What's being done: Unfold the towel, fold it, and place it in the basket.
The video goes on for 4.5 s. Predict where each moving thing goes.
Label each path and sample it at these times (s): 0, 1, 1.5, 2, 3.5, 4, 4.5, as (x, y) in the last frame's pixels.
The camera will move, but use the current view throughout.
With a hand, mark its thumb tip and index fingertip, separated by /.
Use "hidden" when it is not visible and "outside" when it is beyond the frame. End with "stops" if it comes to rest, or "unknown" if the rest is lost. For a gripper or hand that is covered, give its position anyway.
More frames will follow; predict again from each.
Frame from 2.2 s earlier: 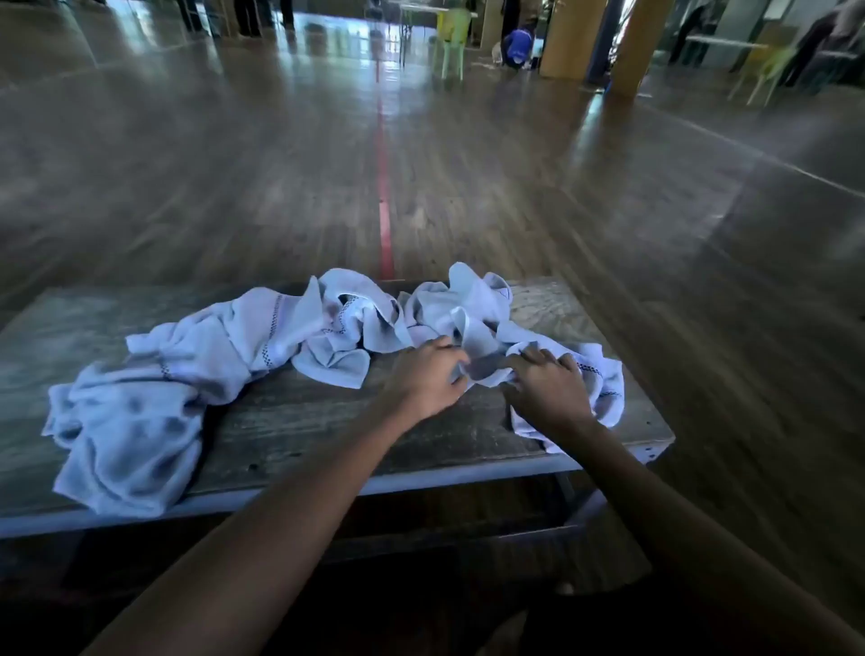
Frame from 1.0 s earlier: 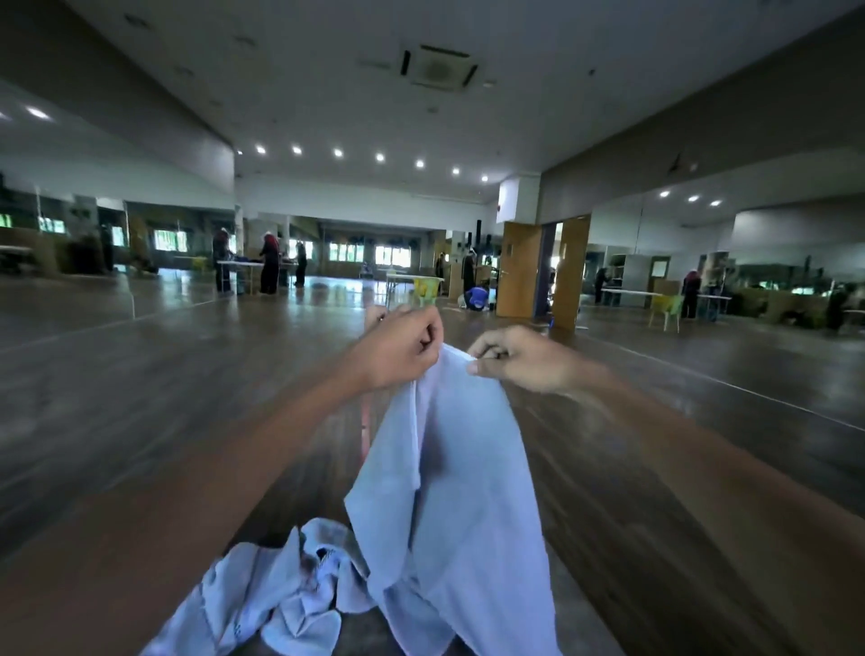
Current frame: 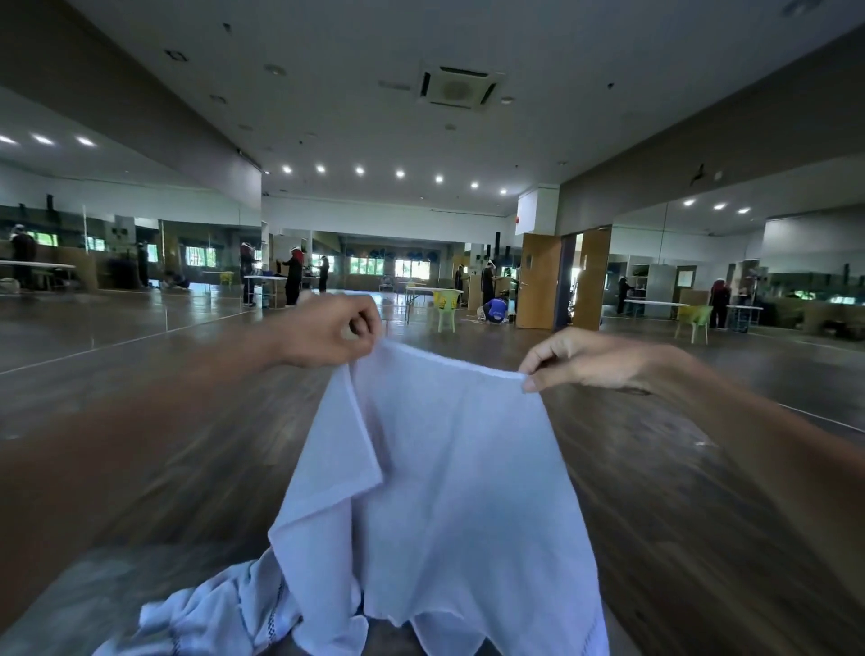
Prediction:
white towel with checkered stripe: (446, 494) (431, 514) (440, 571) (471, 549) (467, 524) (441, 497) (373, 528)
left hand: (377, 345)/(383, 336) (376, 361)/(373, 366) (458, 432)/(447, 433) (442, 384)/(444, 387) (474, 377)/(458, 384) (423, 297)/(420, 307) (265, 288)/(270, 296)
right hand: (521, 386)/(514, 389) (494, 406)/(495, 400) (478, 405)/(484, 397) (502, 399)/(494, 394) (485, 378)/(483, 373) (485, 443)/(489, 446) (499, 411)/(489, 407)

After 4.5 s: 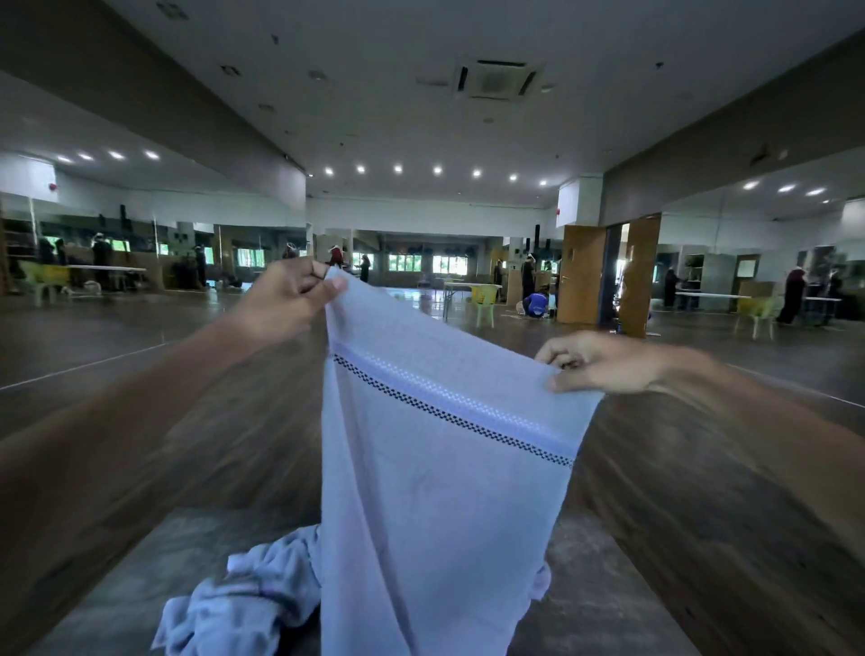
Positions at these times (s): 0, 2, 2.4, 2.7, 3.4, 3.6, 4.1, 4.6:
white towel with checkered stripe: (435, 480) outside outside outside outside outside outside outside
left hand: (344, 275)/(346, 283) (324, 648)/outside outside outside outside outside (346, 606)/(349, 606) (348, 595)/(350, 589)
right hand: (545, 385)/(536, 382) (541, 636)/(539, 640) outside outside outside outside (518, 604)/(520, 601) (505, 602)/(508, 599)

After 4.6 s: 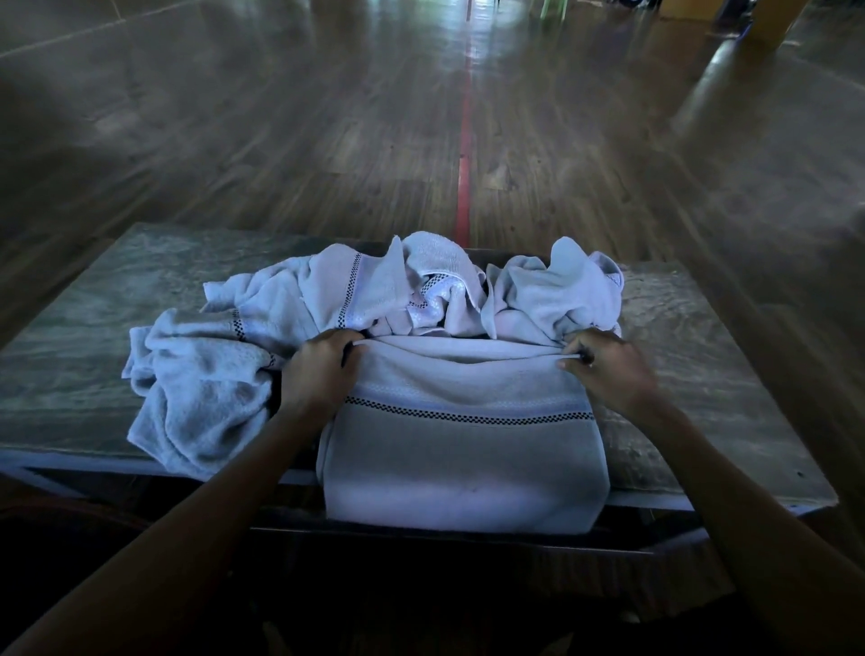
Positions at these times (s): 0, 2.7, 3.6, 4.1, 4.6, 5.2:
white towel with checkered stripe: (465, 433) (477, 475) (469, 453) (494, 474) (504, 302) (481, 430)
left hand: (357, 343)/(359, 335) (329, 446)/(326, 450) (324, 420)/(337, 404) (305, 417)/(313, 427) (298, 245)/(312, 237) (338, 474)/(344, 462)
right hand: (560, 365)/(566, 363) (619, 442)/(613, 441) (583, 406)/(574, 385) unknown

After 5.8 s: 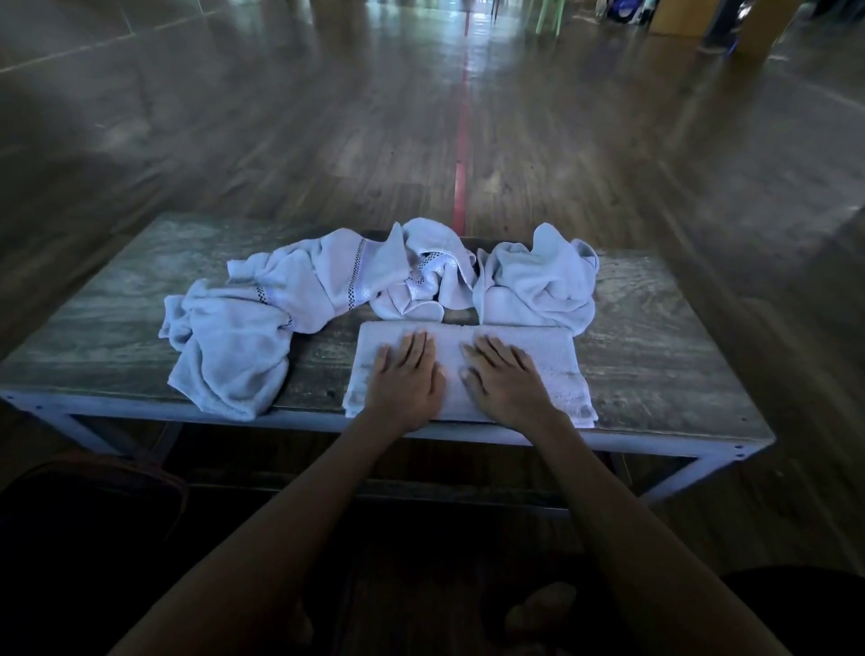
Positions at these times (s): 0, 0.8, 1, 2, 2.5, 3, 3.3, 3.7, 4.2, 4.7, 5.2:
white towel with checkered stripe: (466, 375) (469, 374) (461, 375) (457, 362) (508, 365) (508, 369) (513, 374) (479, 383) (479, 385) (523, 391) (521, 390)
left hand: (442, 366)/(429, 336) (384, 383)/(375, 356) (352, 392)/(335, 375) (357, 338)/(342, 338) (541, 398)/(546, 388) (555, 426)/(554, 413) (493, 349)/(495, 334) (466, 375)/(459, 346) (454, 378)/(437, 359) (488, 369)/(476, 344) (475, 338)/(466, 331)
right hand: (466, 365)/(465, 343) (554, 378)/(574, 347) (521, 352)/(527, 336) (411, 269)/(399, 266) (552, 314)/(555, 320) (547, 344)/(551, 335) (553, 355)/(551, 335) (492, 380)/(500, 344) (509, 357)/(507, 332) (544, 376)/(534, 341) (550, 345)/(569, 366)

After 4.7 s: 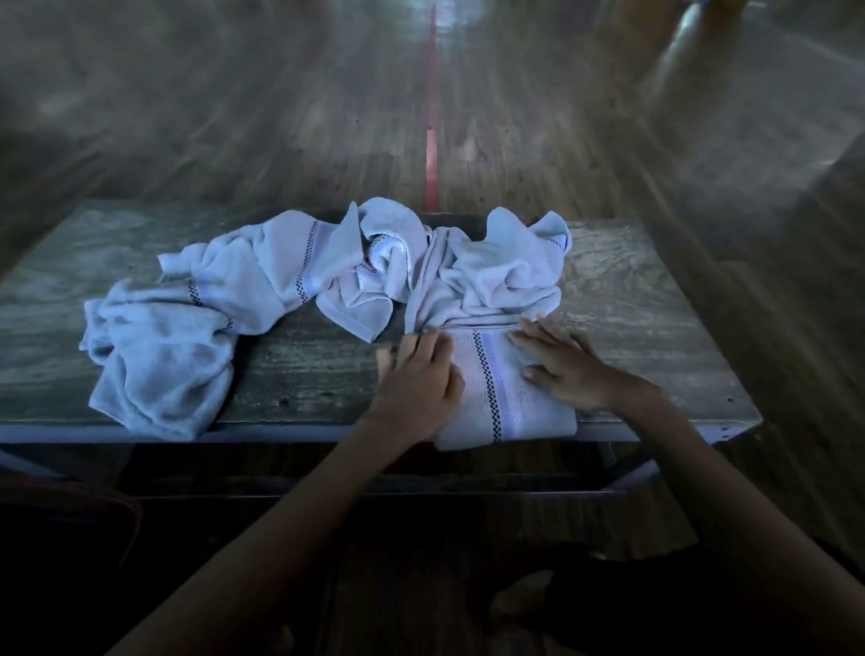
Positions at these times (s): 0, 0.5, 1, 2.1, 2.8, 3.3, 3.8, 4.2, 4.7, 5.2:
white towel with checkered stripe: (497, 385) (496, 384) (492, 387) (560, 394) (560, 388) (558, 390) (560, 393) (561, 395) (551, 386) (548, 384)
left hand: (456, 367)/(445, 336) (443, 330)/(434, 322) (448, 331)/(452, 313) (505, 333)/(503, 333) (494, 317)/(497, 325) (499, 329)/(504, 335) (489, 336)/(500, 334) (520, 371)/(511, 351) (503, 407)/(496, 386) (541, 449)/(536, 431)
right hand: (520, 367)/(509, 328) (525, 333)/(546, 354) (531, 339)/(534, 330) (600, 347)/(608, 339) (589, 335)/(598, 333) (590, 337)/(585, 331) (591, 337)/(591, 337) (575, 362)/(588, 360) (555, 358)/(566, 323) (528, 364)/(547, 317)

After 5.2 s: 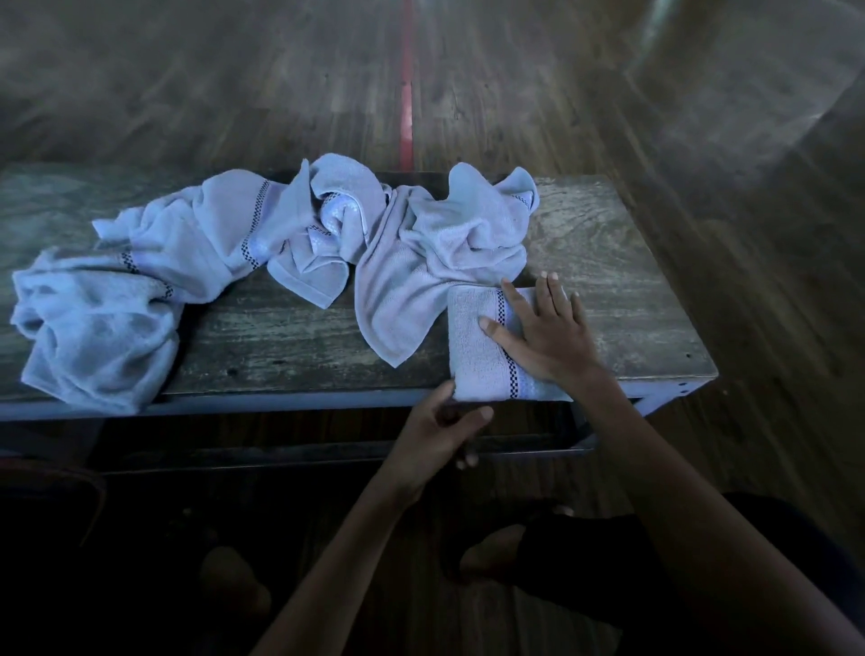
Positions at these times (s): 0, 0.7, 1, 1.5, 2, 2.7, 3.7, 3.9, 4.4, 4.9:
white towel with checkered stripe: (507, 345) (510, 342) (521, 341) (522, 342) (525, 343) (520, 346) outside outside outside (8, 597)
left hand: (493, 408)/(489, 392) (465, 382)/(449, 374) (547, 334)/(522, 299) (543, 340)/(519, 296) (506, 319)/(486, 289) (470, 325)/(449, 289) outside outside outside outside
right hand: (485, 324)/(507, 277) (486, 316)/(509, 275) (598, 298)/(594, 288) (566, 388)/(566, 385) (585, 321)/(593, 336) (577, 311)/(582, 316) outside outside (8, 546)/outside (11, 561)/outside

